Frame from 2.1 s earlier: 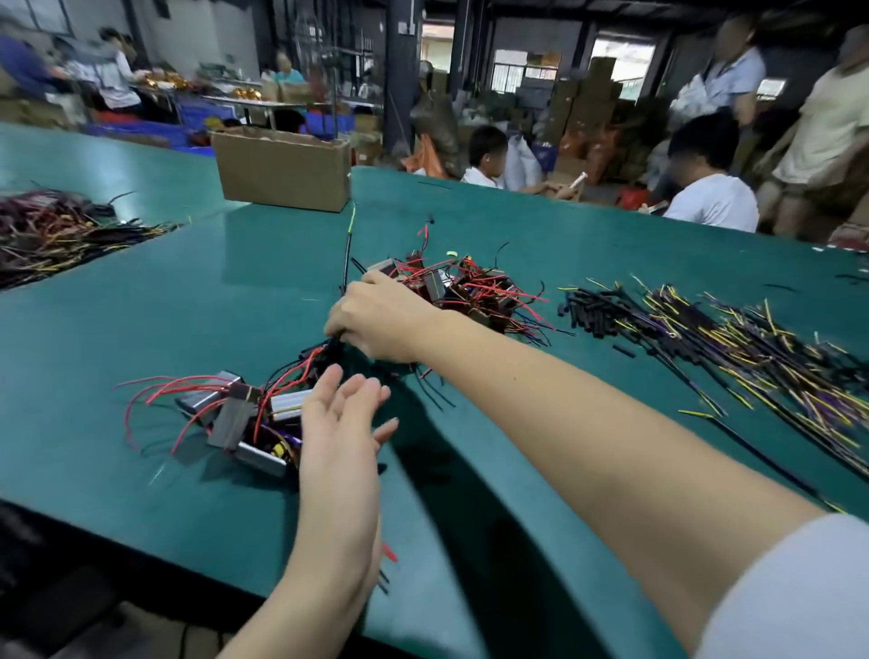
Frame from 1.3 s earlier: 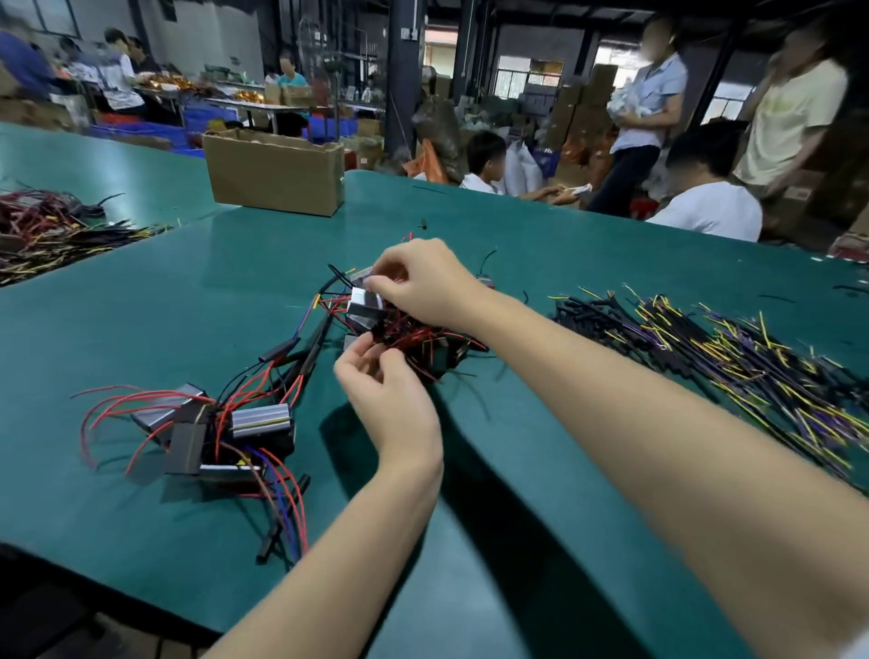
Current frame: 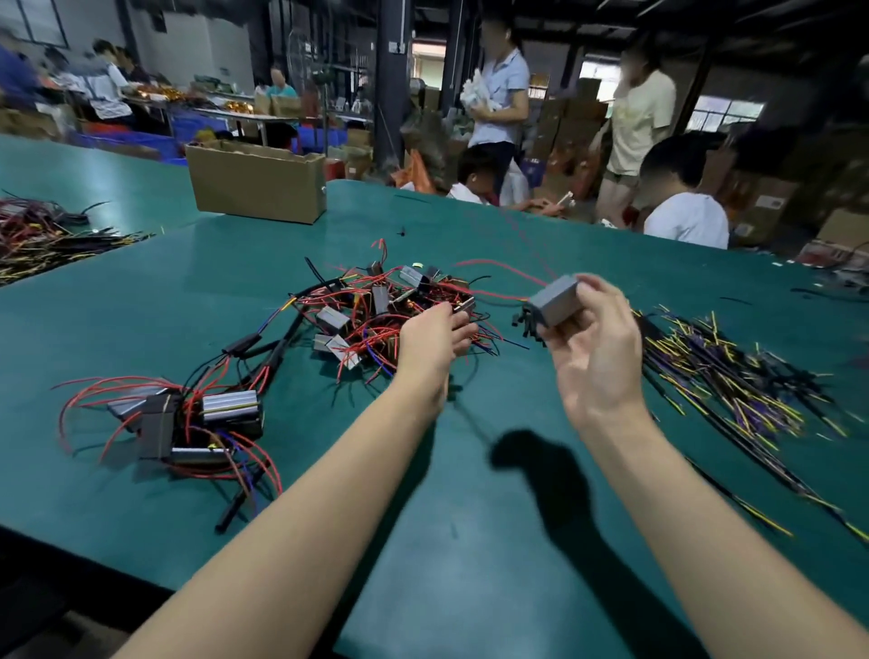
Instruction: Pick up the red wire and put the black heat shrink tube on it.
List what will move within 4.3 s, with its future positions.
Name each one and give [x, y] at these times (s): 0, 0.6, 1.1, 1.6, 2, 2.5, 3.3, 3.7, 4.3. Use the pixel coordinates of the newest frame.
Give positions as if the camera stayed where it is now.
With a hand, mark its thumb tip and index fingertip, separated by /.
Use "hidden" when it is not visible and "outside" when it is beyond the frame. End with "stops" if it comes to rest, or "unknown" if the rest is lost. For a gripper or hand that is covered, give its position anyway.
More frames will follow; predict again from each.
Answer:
small metal module with red and black wires: [554, 300] [457, 402] [534, 459] [582, 463] [592, 467] [588, 466] [548, 398] [539, 401] [535, 411]
left hand: [446, 308]/[465, 306] [517, 294]/[526, 304] [607, 343]/[624, 354] [586, 342]/[591, 352] [585, 351]/[601, 371] [587, 371]/[586, 360] [563, 344]/[563, 355] [547, 346]/[538, 353] [543, 356]/[533, 359]
right hand: [572, 288]/[577, 278] [519, 294]/[501, 311] [577, 308]/[556, 300] [593, 353]/[585, 336] [599, 355]/[591, 349] [592, 357]/[587, 352] [585, 372]/[582, 377] [576, 374]/[573, 382] [579, 401]/[566, 406]

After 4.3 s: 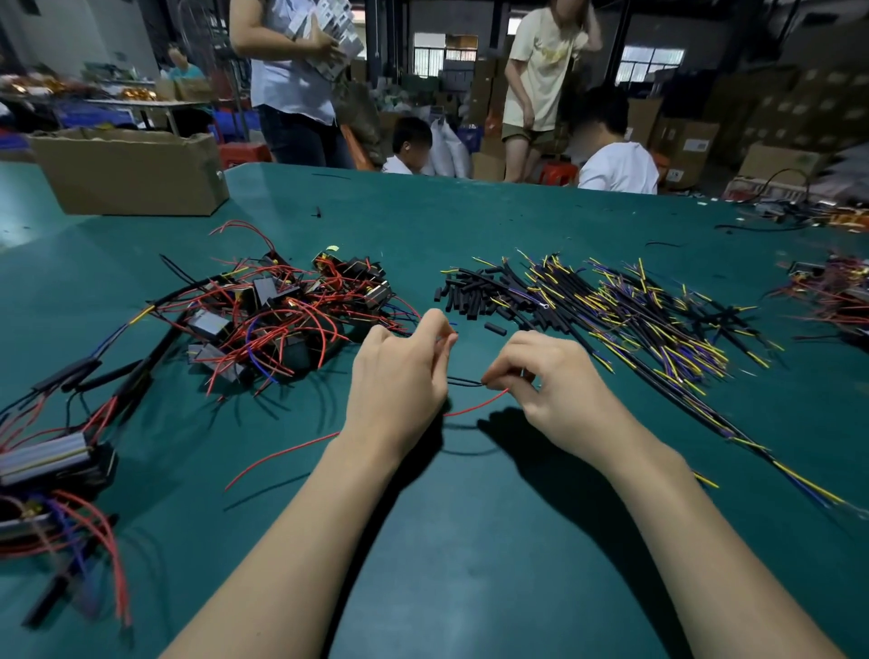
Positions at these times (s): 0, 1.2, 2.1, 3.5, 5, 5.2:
small metal module with red and black wires: [455, 394] [452, 368] [448, 367] [441, 365] [456, 388] [456, 386]
black heat shrink tube: hidden hidden hidden [489, 300] [537, 306] [521, 312]
left hand: [451, 333]/[443, 337] [484, 347]/[483, 354] [480, 355]/[476, 362] [444, 308]/[448, 310] [477, 331]/[479, 337] [479, 332]/[479, 338]
right hand: [499, 376]/[484, 384] [503, 352]/[496, 352] [504, 361]/[512, 370] [487, 299]/[483, 294] [543, 297]/[553, 298] [534, 302]/[541, 303]

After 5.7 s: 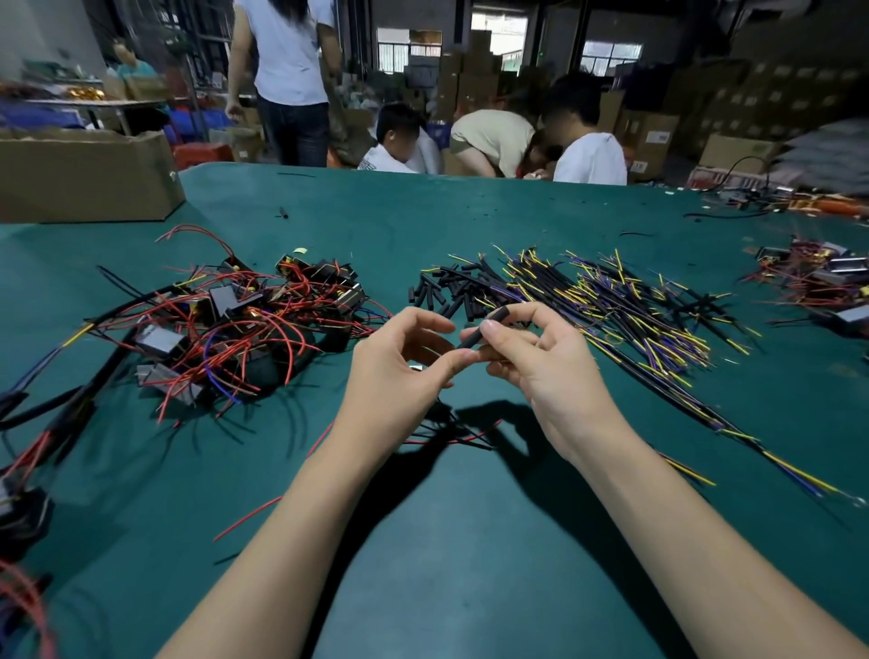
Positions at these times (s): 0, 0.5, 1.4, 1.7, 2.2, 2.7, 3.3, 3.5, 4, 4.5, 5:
small metal module with red and black wires: [421, 370] [420, 369] [415, 374] [416, 381] [432, 395] [432, 382] [450, 410] [444, 395] [412, 365] [410, 360] [406, 367]
black heat shrink tube: [483, 326] [480, 344] [467, 357] [458, 360] [458, 370] [447, 367] [465, 369] [454, 357] [400, 330] [392, 319] [419, 322]
black heat shrink tube: hidden hidden hidden hidden hidden hidden hidden hidden hidden [510, 306] [521, 329]
left hand: [475, 351]/[453, 332] [475, 360]/[461, 358] [455, 365]/[463, 363] [447, 369]/[445, 371] [445, 370]/[439, 368] [463, 364]/[463, 363] [492, 416]/[489, 408] [488, 388]/[483, 388] [435, 345]/[433, 344] [429, 344]/[428, 341] [426, 346]/[428, 349]
right hand: [482, 321]/[490, 318] [470, 352]/[467, 354] [490, 331]/[488, 356] [506, 327]/[491, 345] [483, 344]/[477, 359] [464, 353]/[463, 367] [490, 339]/[488, 352] [503, 299]/[491, 319] [466, 303]/[473, 299] [506, 317]/[516, 329] [489, 349]/[499, 360]

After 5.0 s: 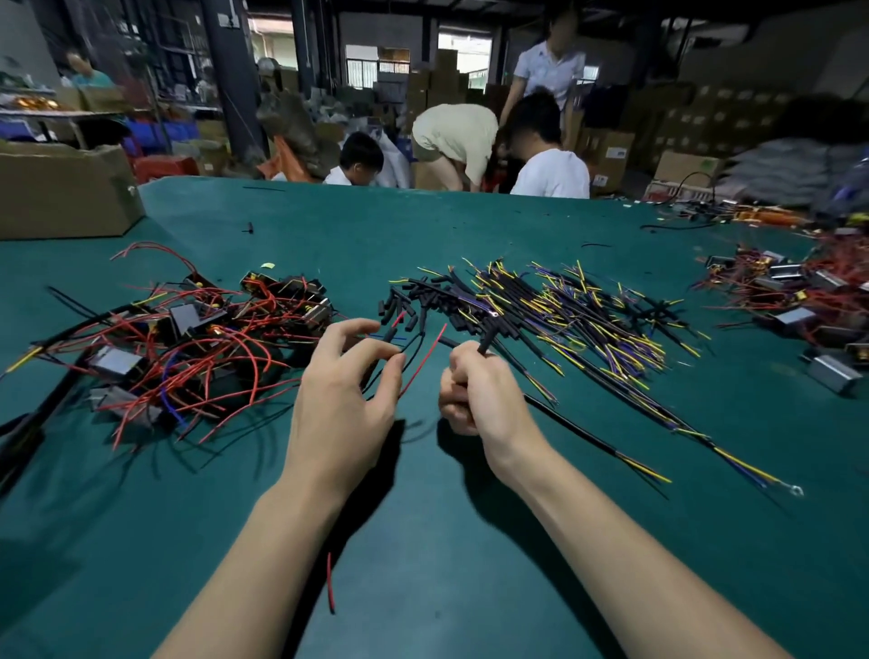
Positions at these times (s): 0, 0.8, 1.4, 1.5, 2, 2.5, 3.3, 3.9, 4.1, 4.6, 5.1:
small metal module with red and black wires: [375, 380] [384, 383] [402, 389] [413, 402] [393, 394] [397, 389] [400, 391] [397, 391] [397, 398] [404, 404] [390, 400]
black heat shrink tube: [387, 336] [404, 340] [410, 342] [423, 346] hidden hidden hidden hidden hidden [430, 406] [431, 395]
black heat shrink tube: [486, 340] [490, 344] [503, 337] [509, 336] [496, 337] [494, 334] [504, 330] [473, 347] [466, 355] [441, 364] [431, 369]
left hand: [394, 359]/[397, 362] [409, 355]/[411, 349] [450, 388]/[440, 352] [465, 433]/[449, 354] [438, 365]/[438, 365] [434, 367]/[432, 372] [439, 370]/[440, 374] [443, 371]/[440, 373] [448, 379]/[425, 368] [428, 380]/[427, 370] [418, 381]/[416, 385]
right hand: [457, 360]/[466, 371] [441, 339]/[429, 344] [444, 339]/[437, 343] [447, 338]/[447, 343] [440, 339]/[440, 350] [478, 306]/[467, 333] [490, 300]/[496, 329] [450, 326]/[456, 355] [443, 338]/[449, 364] [453, 343]/[443, 354] [444, 350]/[441, 354]

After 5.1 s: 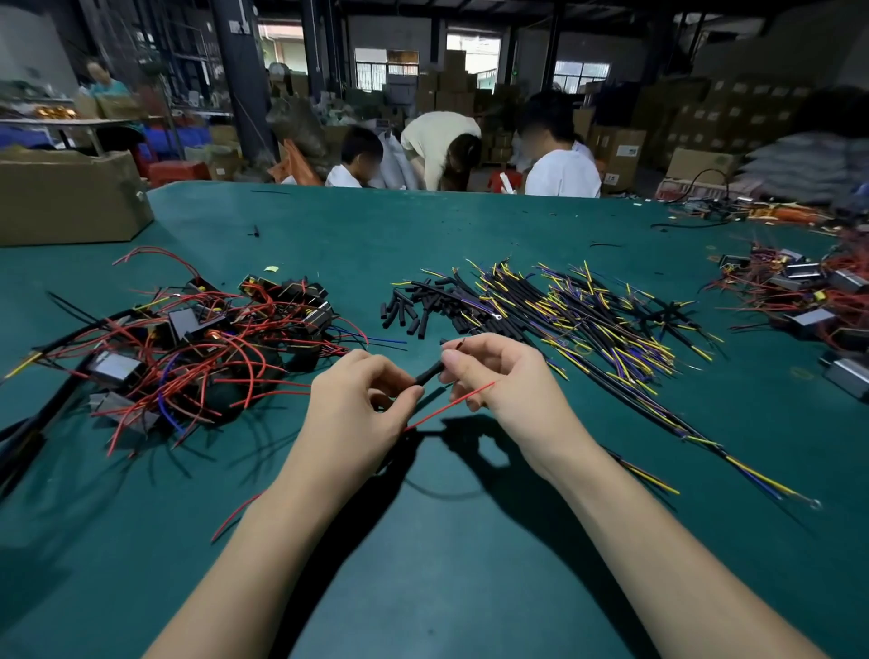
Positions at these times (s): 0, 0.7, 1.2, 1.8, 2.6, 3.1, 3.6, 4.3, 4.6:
black heat shrink tube: [429, 374] [411, 383] [404, 377] [404, 384] [400, 376] [404, 384] [413, 388] [409, 386] [406, 385]
black sleeved cable with yellow and purple wires: hidden hidden hidden hidden [492, 369] [525, 350] [512, 364] [505, 386] [502, 388]
left hand: [416, 385]/[414, 390] [435, 372]/[436, 379] [427, 368]/[431, 367] [434, 372]/[439, 366] [422, 364]/[426, 370] [433, 368]/[437, 379] [443, 384]/[445, 392] [449, 384]/[447, 386] [443, 378]/[444, 387]
right hand: [443, 354]/[439, 358] [443, 354]/[449, 366] [530, 244]/[520, 262] [547, 314]/[545, 311] [483, 369]/[475, 354] [507, 352]/[512, 352] [488, 361]/[492, 411] [459, 378]/[452, 386] [456, 384]/[447, 389]

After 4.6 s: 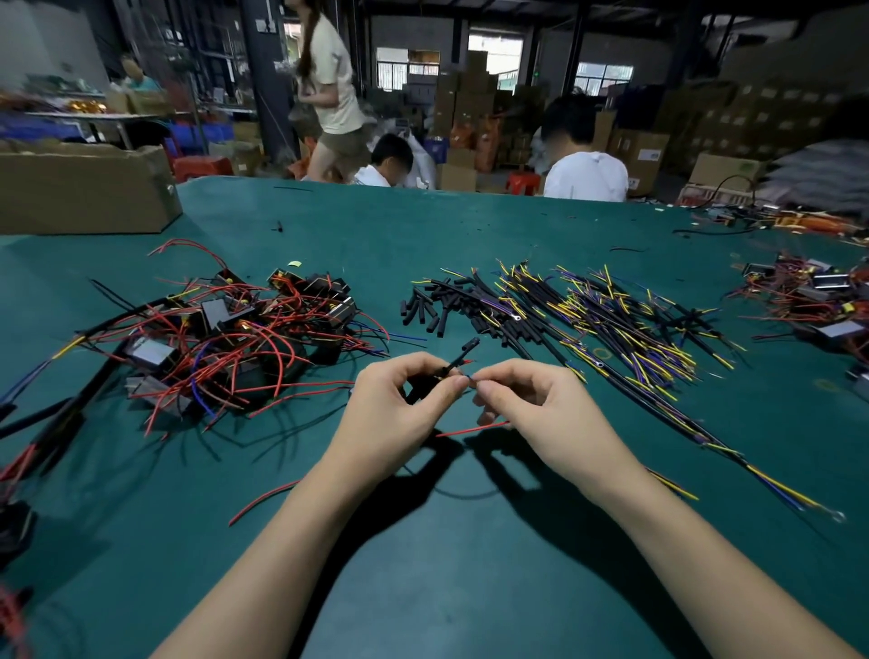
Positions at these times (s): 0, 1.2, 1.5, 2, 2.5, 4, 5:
small metal module with red and black wires: [410, 393] [413, 394] [359, 397] [358, 399] [350, 399] [353, 395] [340, 400]
black heat shrink tube: [428, 382] [422, 390] [428, 396] [427, 397] [427, 401] hidden hidden
black sleeved cable with yellow and purple wires: [523, 389] [509, 376] [510, 378] [518, 378] [553, 385] [537, 387] [524, 398]
left hand: [465, 376]/[465, 385] [465, 373]/[467, 388] [471, 383]/[473, 396] [470, 380]/[486, 365] [467, 384]/[492, 371] [477, 374]/[473, 393] [471, 382]/[459, 408]
right hand: [476, 383]/[467, 387] [495, 362]/[491, 371] [495, 361]/[489, 366] [495, 364]/[491, 371] [502, 376]/[502, 382] [475, 382]/[480, 390] [469, 393]/[468, 400]

